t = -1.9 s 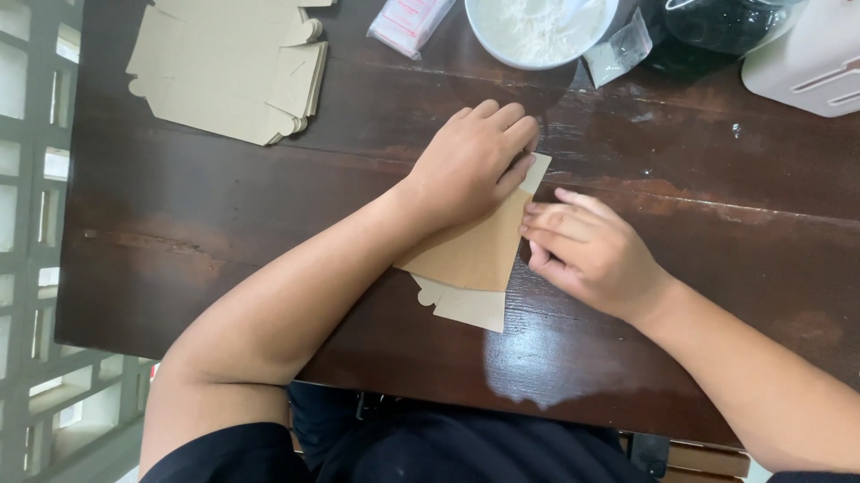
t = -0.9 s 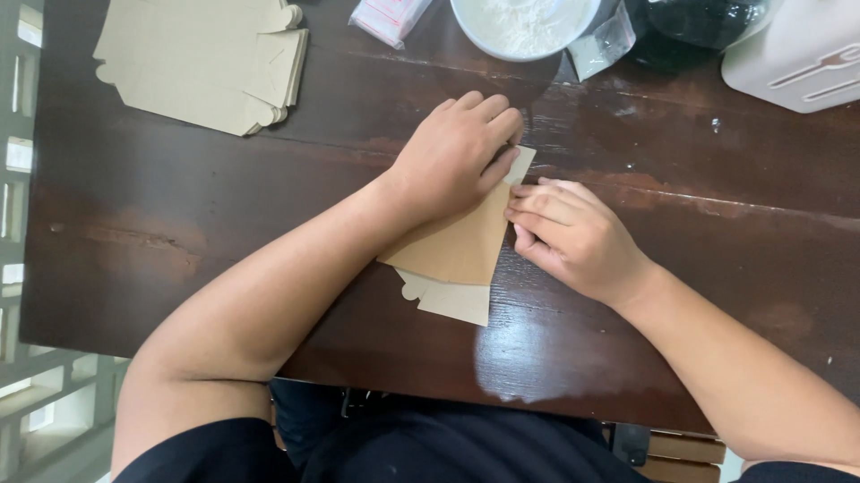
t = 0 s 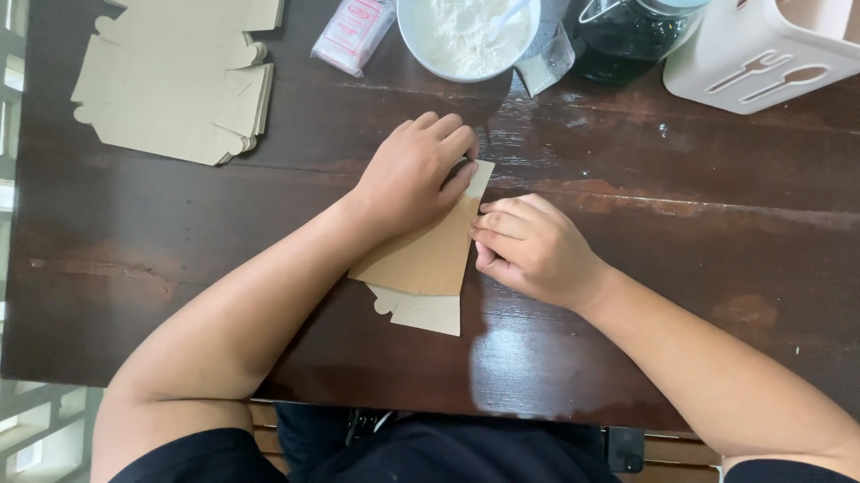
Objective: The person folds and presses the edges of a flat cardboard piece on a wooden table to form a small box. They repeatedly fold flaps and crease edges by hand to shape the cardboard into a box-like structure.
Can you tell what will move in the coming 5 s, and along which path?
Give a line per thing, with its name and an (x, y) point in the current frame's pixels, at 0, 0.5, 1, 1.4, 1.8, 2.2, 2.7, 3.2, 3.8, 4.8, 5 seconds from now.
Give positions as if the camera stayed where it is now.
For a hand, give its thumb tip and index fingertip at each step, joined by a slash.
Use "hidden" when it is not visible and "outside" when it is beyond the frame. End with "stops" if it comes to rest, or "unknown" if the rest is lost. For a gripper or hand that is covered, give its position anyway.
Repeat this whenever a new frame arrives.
right hand: (475, 237)/(479, 242) (468, 265)/(471, 265) (469, 264)/(470, 267) (473, 239)/(472, 239) (474, 255)/(473, 255) (478, 236)/(475, 237) (478, 251)/(476, 255) (473, 267)/(472, 265) (478, 249)/(479, 248) (472, 258)/(473, 259) (475, 242)/(474, 244)

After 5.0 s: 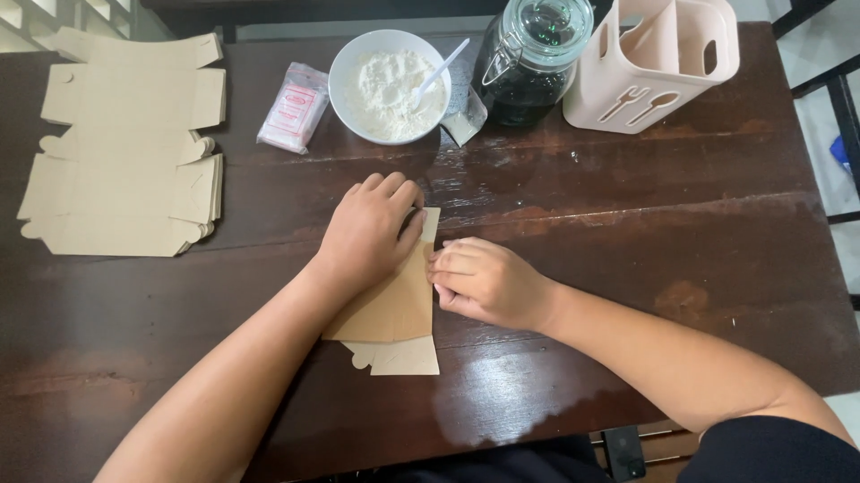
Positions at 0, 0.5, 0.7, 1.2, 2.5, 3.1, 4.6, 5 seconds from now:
left hand: (420, 219)/(412, 211) (419, 220)/(410, 213) (420, 220)/(408, 212) (419, 219)/(410, 212) (401, 211)/(412, 220) (401, 211)/(411, 220) (421, 235)/(421, 227) (402, 228)/(419, 224)
right hand: (433, 282)/(434, 284) (431, 303)/(431, 303) (430, 285)/(430, 286) (433, 306)/(432, 306) (431, 277)/(428, 276) (426, 296)/(425, 296) (431, 325)/(426, 324) (432, 294)/(424, 293)

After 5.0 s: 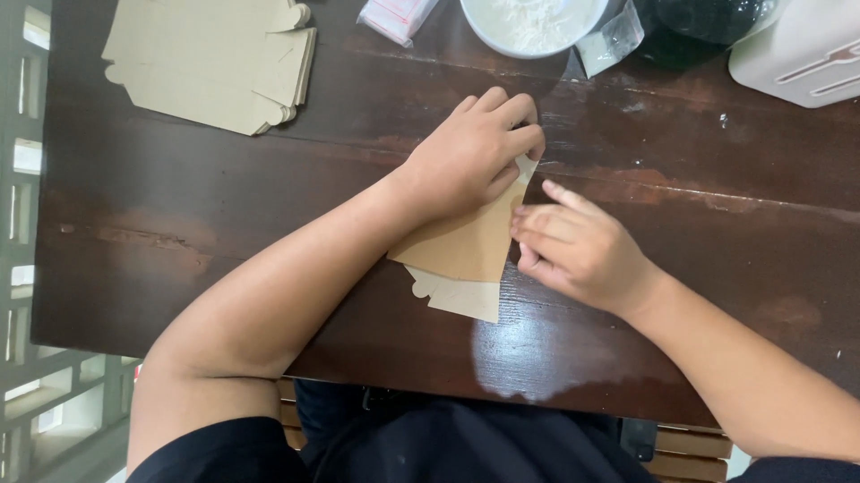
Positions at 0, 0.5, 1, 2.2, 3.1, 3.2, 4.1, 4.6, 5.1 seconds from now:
brown cardboard box blank: (469, 231) (468, 233) (467, 234) (497, 240) (491, 191) (487, 191) (481, 214) (475, 214) (474, 210)
left hand: (504, 159)/(525, 158) (498, 157)/(527, 158) (496, 167)/(525, 175) (502, 324)/(553, 213) (439, 136)/(456, 107) (436, 131)/(451, 112) (446, 126)/(442, 113) (507, 225)/(527, 158) (506, 236)/(534, 166)
right hand: (523, 240)/(514, 237) (505, 295)/(504, 277) (522, 238)/(513, 233) (557, 191)/(562, 158) (572, 180)/(564, 161) (575, 179)/(571, 153) (520, 249)/(519, 238) (530, 216)/(535, 195) (548, 294)/(552, 231)

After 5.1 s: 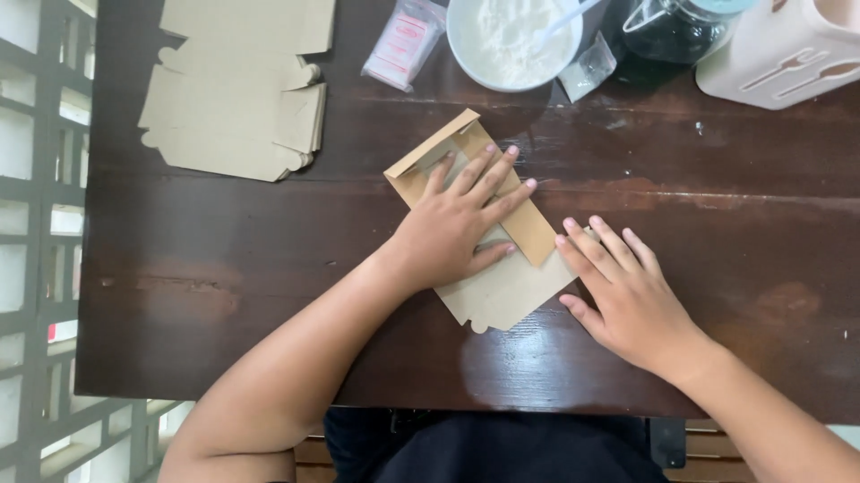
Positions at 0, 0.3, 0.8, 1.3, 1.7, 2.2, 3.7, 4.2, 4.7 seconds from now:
left hand: (516, 249)/(535, 183) (511, 249)/(531, 185) (511, 247)/(530, 185) (512, 250)/(525, 182) (518, 249)/(529, 175) stops
right hand: (561, 299)/(558, 240) (550, 278)/(544, 233) (548, 266)/(536, 222) (547, 259)/(534, 214) (549, 269)/(541, 217) (549, 263)/(540, 216) (548, 261)/(537, 217) stops

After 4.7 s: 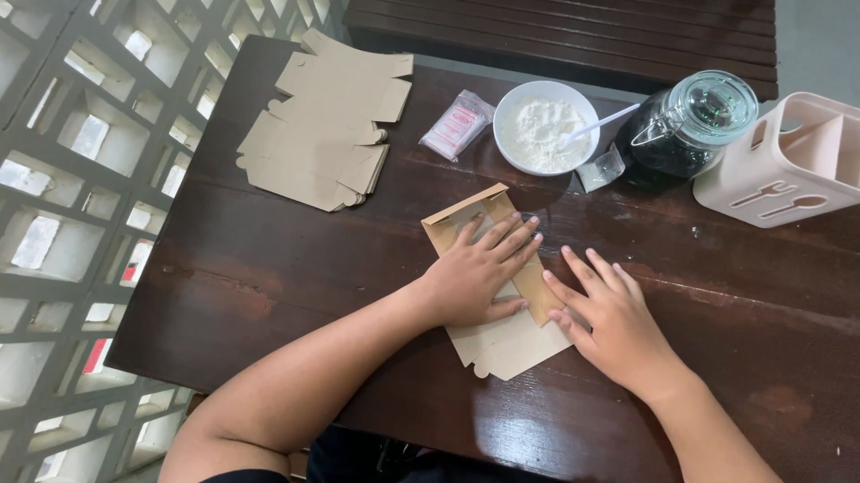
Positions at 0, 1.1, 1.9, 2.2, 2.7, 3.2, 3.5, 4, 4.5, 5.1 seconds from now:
right hand: (554, 316)/(544, 279) (556, 319)/(546, 282) (570, 330)/(551, 297) (555, 307)/(544, 284) (564, 318)/(549, 285) (557, 308)/(543, 275) (556, 308)/(543, 274) (562, 326)/(550, 287) (559, 315)/(543, 281) (562, 318)/(547, 286)

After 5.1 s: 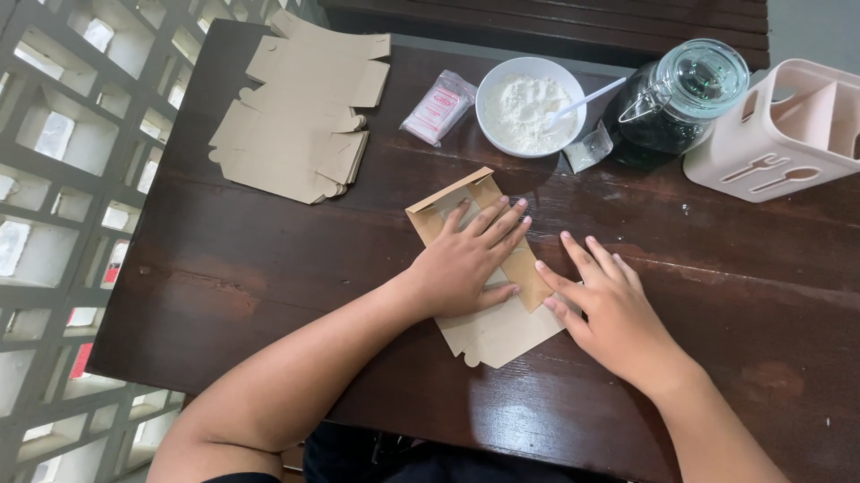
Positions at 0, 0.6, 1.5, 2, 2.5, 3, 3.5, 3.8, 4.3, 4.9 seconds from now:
left hand: (518, 290)/(528, 223) (522, 289)/(527, 221) (517, 289)/(524, 223) (520, 290)/(526, 221) (520, 290)/(525, 221) (520, 289)/(525, 221) (511, 283)/(517, 269) (507, 277)/(531, 265) (508, 280)/(522, 243) (507, 284)/(513, 241)
right hand: (551, 303)/(535, 271) (551, 301)/(534, 266) (535, 291)/(527, 254) (543, 309)/(537, 270) (542, 294)/(531, 258) (549, 310)/(538, 271) (562, 296)/(547, 267) (559, 295)/(551, 257) (541, 306)/(538, 275) (546, 297)/(541, 273)

